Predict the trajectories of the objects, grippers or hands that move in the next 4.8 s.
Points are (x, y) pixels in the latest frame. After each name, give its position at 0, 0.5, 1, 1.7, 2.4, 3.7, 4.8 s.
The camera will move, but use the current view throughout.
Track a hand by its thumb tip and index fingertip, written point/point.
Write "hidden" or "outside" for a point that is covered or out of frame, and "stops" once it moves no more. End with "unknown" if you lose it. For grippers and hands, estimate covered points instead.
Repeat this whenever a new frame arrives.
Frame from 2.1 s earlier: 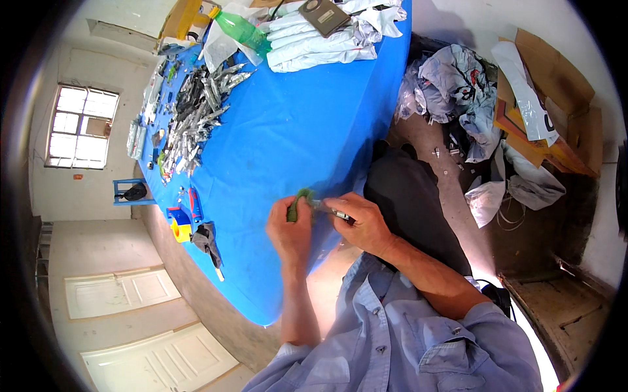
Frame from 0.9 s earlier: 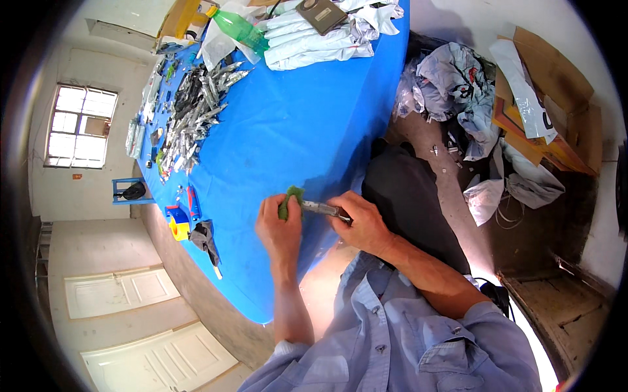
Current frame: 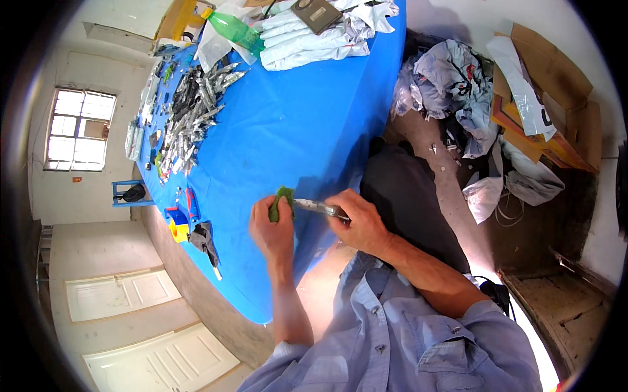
green cleaning cloth: (282, 201) (289, 202) (303, 206) (296, 207) (267, 203) (257, 161) (256, 161)
silver pen-shaped metal tool: (318, 207) (316, 211) (322, 212) (317, 213) (320, 208) (304, 153) (302, 154)
left hand: (283, 200)/(278, 199) (290, 201)/(286, 200) (301, 205)/(295, 204) (294, 206)/(289, 205) (267, 200)/(263, 201) (252, 157)/(253, 160) (251, 157)/(252, 160)
right hand: (331, 215)/(329, 203) (332, 219)/(325, 207) (334, 221)/(326, 209) (334, 221)/(324, 212) (332, 215)/(330, 203) (311, 158)/(314, 141) (312, 136)/(317, 143)

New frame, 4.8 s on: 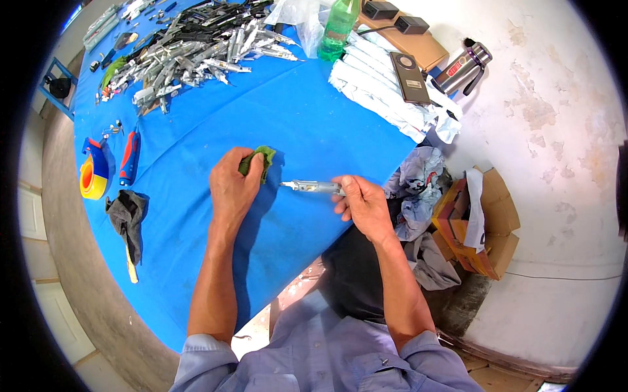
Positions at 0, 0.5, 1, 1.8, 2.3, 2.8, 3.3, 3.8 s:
green cleaning cloth: (258, 162) (259, 161) (258, 160) (257, 161) (252, 161) (252, 161) (318, 228) (305, 212)
silver pen-shaped metal tool: (316, 186) (316, 185) (314, 185) (317, 184) (319, 213) (320, 215) (317, 213) (322, 214)
left hand: (258, 155)/(251, 157) (258, 155)/(252, 156) (258, 155)/(252, 155) (257, 155)/(250, 155) (254, 155)/(247, 156) (253, 157)/(245, 153) (318, 228)/(316, 220) (309, 211)/(302, 207)
right hand: (344, 178)/(333, 184) (338, 190)/(332, 182) (338, 195)/(332, 182) (343, 182)/(336, 186) (336, 231)/(336, 223) (332, 232)/(333, 221) (332, 231)/(335, 215) (327, 230)/(332, 217)

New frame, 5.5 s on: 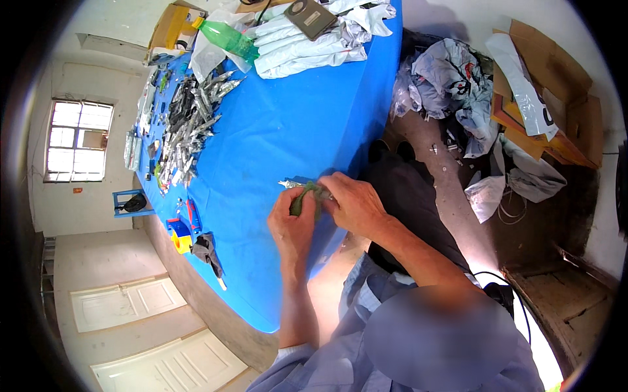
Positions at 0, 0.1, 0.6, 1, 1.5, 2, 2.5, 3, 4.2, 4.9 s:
left hand: (306, 193)/(301, 190) (303, 192)/(297, 190) (309, 194)/(303, 194) (303, 193)/(297, 194) (305, 193)/(299, 195) (309, 196)/(303, 197) (310, 197)/(303, 198) (305, 196)/(299, 197) (314, 202)/(309, 202) (319, 200)/(311, 199)
right hand: (326, 201)/(323, 186) (326, 201)/(323, 186) (330, 202)/(325, 187) (328, 202)/(325, 190) (328, 202)/(324, 189) (327, 203)/(327, 190) (325, 202)/(328, 190) (326, 205)/(327, 190) (331, 208)/(332, 195) (335, 210)/(331, 193)

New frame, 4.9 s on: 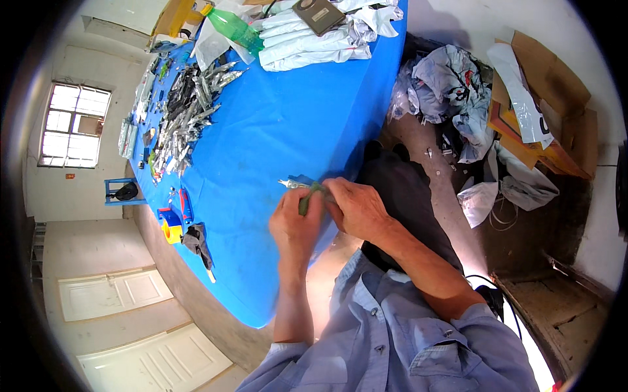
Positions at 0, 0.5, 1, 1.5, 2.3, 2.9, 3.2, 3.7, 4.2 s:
green cleaning cloth: (311, 197) (279, 199) (268, 208) (274, 209) (295, 201) (311, 194) (298, 202) (298, 190) (300, 192)
left hand: (315, 193)/(307, 192) (267, 188)/(270, 187) (255, 204)/(262, 196) (259, 204)/(265, 197) (281, 194)/(285, 189) (302, 196)/(299, 188) (299, 206)/(294, 195) (295, 196)/(290, 185) (299, 199)/(295, 185)
right hand: (330, 205)/(327, 187) (326, 201)/(328, 188) (326, 200)/(330, 190) (326, 205)/(332, 194) (325, 209)/(330, 192) (325, 210)/(332, 201) (317, 208)/(323, 198) (313, 205)/(320, 196) (313, 204)/(318, 193)

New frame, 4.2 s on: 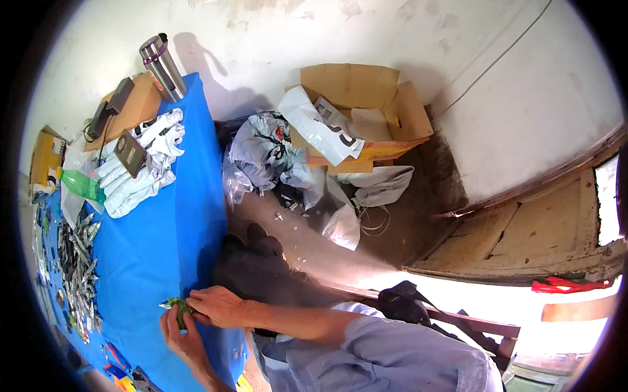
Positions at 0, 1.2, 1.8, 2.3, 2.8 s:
green cleaning cloth: (181, 311) (169, 305) (182, 306) (164, 305) (170, 304)
left hand: (183, 316)/(174, 307) (173, 306)/(167, 302) (187, 309)/(181, 304) (170, 307)/(164, 303) (175, 306)/(169, 302)

